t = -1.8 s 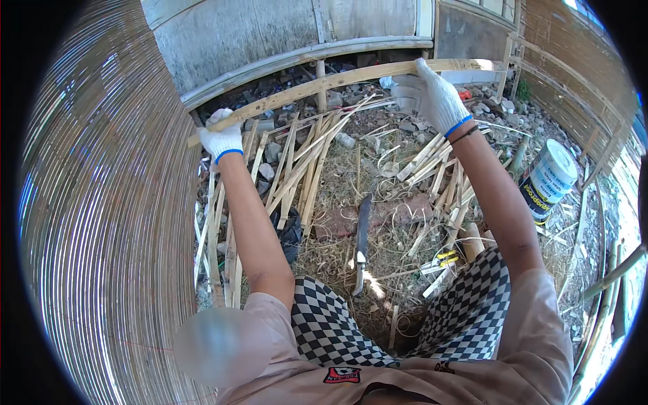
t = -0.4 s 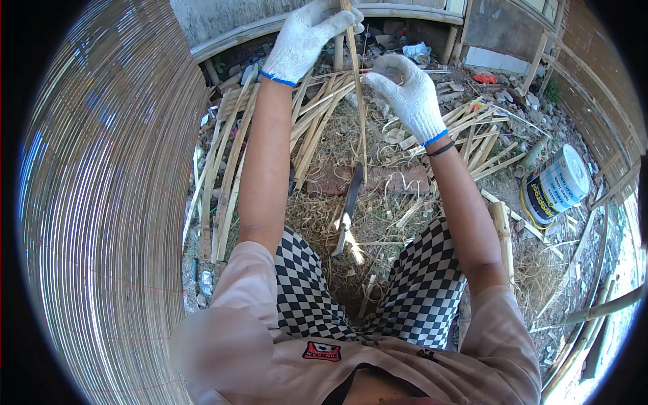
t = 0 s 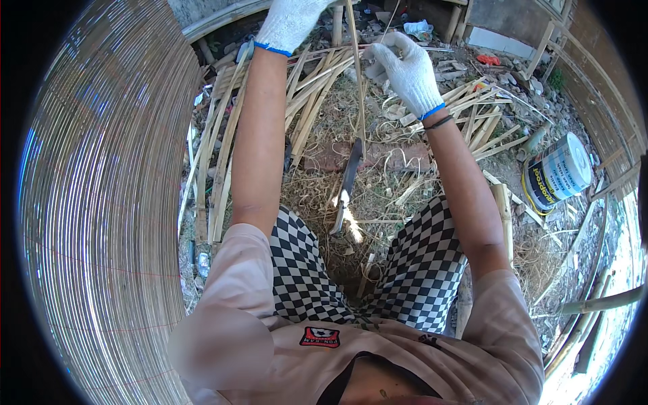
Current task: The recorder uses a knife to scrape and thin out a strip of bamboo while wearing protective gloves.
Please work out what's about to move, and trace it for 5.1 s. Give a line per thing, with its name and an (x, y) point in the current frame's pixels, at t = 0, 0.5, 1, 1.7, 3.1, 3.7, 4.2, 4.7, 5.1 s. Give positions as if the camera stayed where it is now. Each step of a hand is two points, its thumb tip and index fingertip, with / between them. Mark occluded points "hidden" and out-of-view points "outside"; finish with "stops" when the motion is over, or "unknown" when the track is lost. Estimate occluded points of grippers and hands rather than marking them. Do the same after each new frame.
long flat bamboo strip: (356, 56) (327, 70) (276, 78) (263, 91) (255, 57) (240, 79) (259, 79) (271, 79) (270, 65)
long dark-bladed knife: (349, 180) (349, 180) (349, 180) (349, 180) (361, 178) (362, 184) (323, 91) (310, 88) (312, 97)
left hand: outside outside (130, 60)/(147, 54) (173, 12)/(192, 11) (215, 1)/outside (166, 13)/(188, 9) outside outside outside
right hand: (375, 48)/(374, 51) (413, 82)/(415, 84) (484, 143)/(486, 142) (384, 159)/(391, 152) (345, 196)/(361, 195) (355, 197)/(354, 202) (323, 124)/(334, 115) (308, 110)/(316, 96) (308, 132)/(316, 121)

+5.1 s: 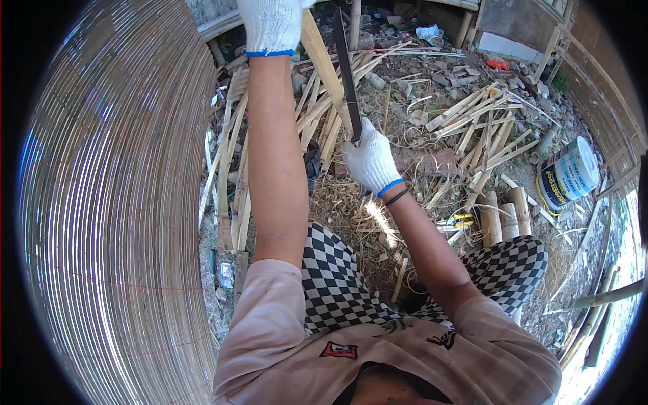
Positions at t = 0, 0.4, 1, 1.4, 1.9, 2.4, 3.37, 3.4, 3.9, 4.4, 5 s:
long flat bamboo strip: (322, 61) (303, 62) (295, 82) (292, 90) (291, 93) (284, 97) (281, 99) (280, 101) (277, 103) (286, 98) (278, 106)
long dark-bladed knife: (351, 101) (345, 104) (341, 120) (336, 131) (350, 149) (365, 164) (333, 132) (328, 131) (298, 131) (357, 147) (357, 161)
left hand: outside outside outside/(204, 16) outside/(201, 15) outside/(189, 2) outside/(183, 12) (125, 9)/(159, 39) (126, 12)/(160, 41) (132, 5)/(145, 45) (125, 7)/(153, 32) (118, 2)/(143, 39)
right hand: (346, 139)/(352, 127) (335, 139)/(341, 122) (338, 152)/(341, 146) (340, 166)/(346, 156) (347, 172)/(353, 166) (358, 186)/(364, 183) (335, 173)/(341, 163) (336, 174)/(341, 163) (326, 181)/(331, 165) (364, 178)/(367, 170) (359, 190)/(362, 185)

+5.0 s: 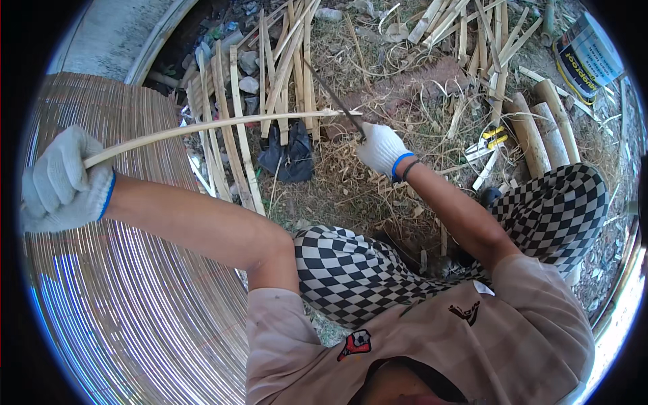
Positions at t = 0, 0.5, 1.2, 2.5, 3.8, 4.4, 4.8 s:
long flat bamboo strip: (202, 127) (208, 136) (206, 110) (210, 108) (210, 112) (199, 98) (216, 105)
long dark-bladed knife: (347, 112) (325, 117) (296, 107) (291, 108) (371, 113) (352, 101) (325, 97)
right hand: (363, 145)/(365, 136) (351, 150)/(353, 139) (334, 148)/(336, 137) (340, 136)/(343, 128) (382, 146)/(384, 142) (355, 127)/(362, 118) (343, 132)/(349, 126)

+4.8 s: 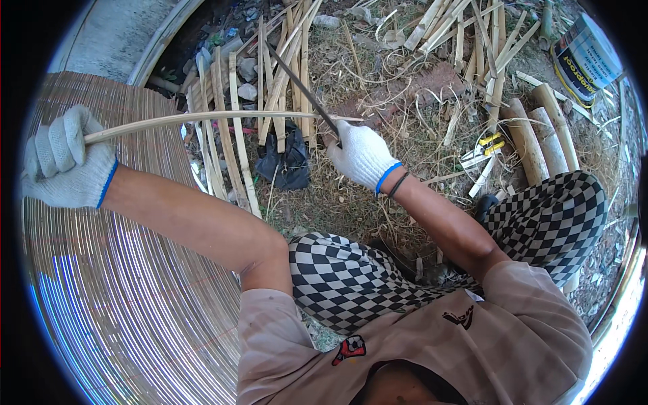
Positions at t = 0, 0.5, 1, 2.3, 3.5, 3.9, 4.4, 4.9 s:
long flat bamboo strip: (208, 115) (204, 127) hidden (207, 102) (213, 122) (213, 121) (205, 125) (230, 104)
long dark-bladed knife: (316, 106) (297, 122) (368, 123) (358, 113) (332, 114) (337, 114) (338, 117) (377, 116)
right hand: (334, 141)/(341, 134) (339, 148)/(344, 140) (369, 143)/(374, 138) (361, 134)/(368, 135) (345, 146)/(352, 141) (353, 150)/(355, 144) (359, 145)/(364, 143) (363, 143)/(370, 142)

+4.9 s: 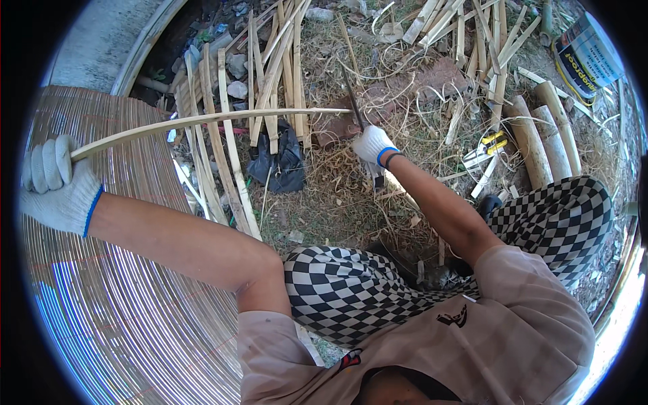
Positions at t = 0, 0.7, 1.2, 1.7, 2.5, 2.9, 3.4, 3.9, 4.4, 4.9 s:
long flat bamboo strip: (197, 119) (148, 126) (167, 32) (159, 19) outside outside outside (178, 53) (186, 52) outside
right hand: (345, 146)/(353, 144) (358, 112)/(367, 72) (452, 30)/(455, 20) (451, 58)/(465, 70) (455, 47)/(473, 44) (459, 54)/(458, 47) (461, 58)/(456, 47) (470, 64)/(468, 58) (473, 60)/(477, 49) (420, 45)/(435, 54)

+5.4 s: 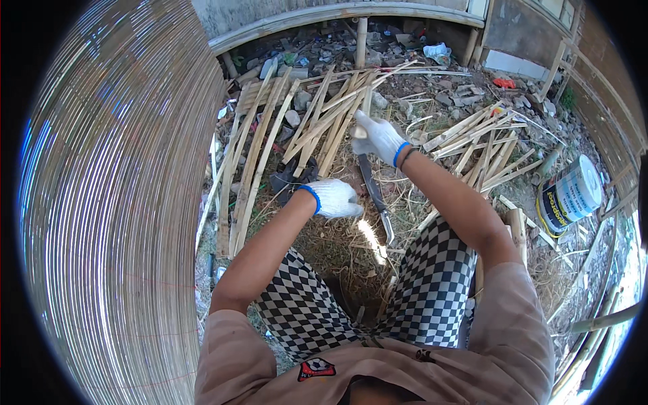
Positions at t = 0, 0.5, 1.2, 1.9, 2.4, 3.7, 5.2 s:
long flat bamboo strip: (367, 101) (330, 84) (346, 104) stops
flat bamboo slat: hidden hidden (483, 179) (483, 179) (483, 179) (492, 177) (501, 61)
left hand: (361, 209)/(348, 208) (360, 207)/(345, 207) (363, 207)/(356, 198) (362, 200)/(353, 194) (362, 197)/(353, 192) (363, 198)/(353, 194) (340, 118)/(339, 124)
right hand: (359, 119)/(358, 131) (311, 92)/(308, 103) (471, 160)/(475, 157) (476, 131)/(472, 140) (474, 177)/(484, 178) (473, 176)/(475, 175) (508, 102)/(509, 114)

